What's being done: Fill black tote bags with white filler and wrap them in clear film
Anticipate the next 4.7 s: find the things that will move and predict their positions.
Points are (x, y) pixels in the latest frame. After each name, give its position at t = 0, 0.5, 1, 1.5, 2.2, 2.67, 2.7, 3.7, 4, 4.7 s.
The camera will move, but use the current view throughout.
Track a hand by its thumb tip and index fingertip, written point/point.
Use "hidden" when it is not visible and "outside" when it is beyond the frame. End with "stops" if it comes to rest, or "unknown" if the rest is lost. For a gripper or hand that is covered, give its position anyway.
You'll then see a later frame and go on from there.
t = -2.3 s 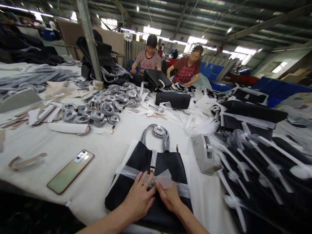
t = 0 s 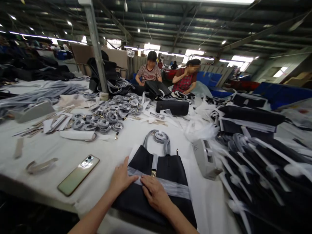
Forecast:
left hand: (134, 174)/(126, 157) (134, 174)/(127, 157) (134, 173)/(126, 158) (135, 172)/(125, 159) (135, 172)/(124, 160) (135, 172)/(125, 158) (135, 172)/(125, 158) (134, 171)/(126, 158) (133, 173)/(125, 160) (133, 175)/(125, 168)
right hand: (144, 188)/(139, 179) (181, 164)/(189, 163) (185, 163)/(184, 166) (185, 170)/(181, 172) (194, 210)/(189, 194) (174, 191)/(168, 178) (168, 191)/(162, 178) unknown

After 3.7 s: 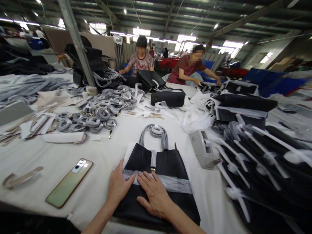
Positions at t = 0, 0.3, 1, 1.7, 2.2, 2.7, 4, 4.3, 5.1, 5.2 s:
small piece of clear tape: hidden hidden hidden (213, 155) (224, 169) hidden (152, 174) (127, 176) (123, 173) (123, 173)
left hand: (133, 172)/(123, 159) (133, 174)/(122, 161) (132, 176)/(123, 169) (132, 176)/(123, 169) (132, 176)/(123, 170) (132, 176)/(123, 170) (131, 175)/(123, 168) stops

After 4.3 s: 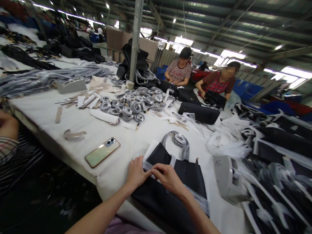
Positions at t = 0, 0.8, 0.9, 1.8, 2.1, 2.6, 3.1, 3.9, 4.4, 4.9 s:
black tote bag with white filler: (168, 187) (168, 187) (168, 187) (168, 187) (168, 187) (168, 187) (168, 187) (168, 187) (168, 187) (174, 195)
small piece of clear tape: (151, 169) (145, 165) (144, 165) (150, 168) (150, 168) (150, 167) (152, 169) hidden hidden hidden
left hand: (152, 169)/(144, 160) (148, 166)/(144, 160) (148, 166)/(144, 160) (150, 170)/(144, 160) (150, 168)/(144, 159) (149, 168)/(144, 159) (149, 168)/(144, 159) (148, 169)/(142, 159) (149, 169)/(143, 160) (156, 177)/(148, 168)
right hand: (154, 170)/(154, 173) (143, 163)/(151, 169) (144, 163)/(151, 169) (151, 166)/(152, 169) (152, 167)/(154, 164) (152, 167)/(155, 165) (155, 171)/(157, 168) unknown

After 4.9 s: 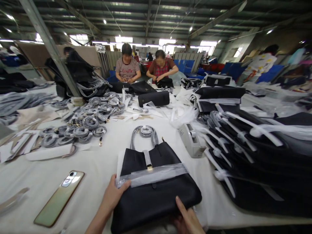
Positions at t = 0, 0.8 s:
black tote bag with white filler: (153, 183) (172, 181)
clear film strip: (152, 175) (174, 183)
left hand: (130, 179)/(123, 174) (137, 135)/(129, 134)
right hand: (178, 195)/(174, 193) (189, 186)/(186, 185)

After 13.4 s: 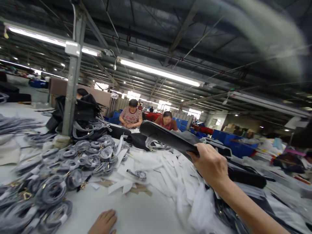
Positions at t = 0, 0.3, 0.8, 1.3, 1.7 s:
black tote bag with gold clasp: (173, 140) outside outside outside hidden
right hand: (191, 150)/(194, 151) outside unknown

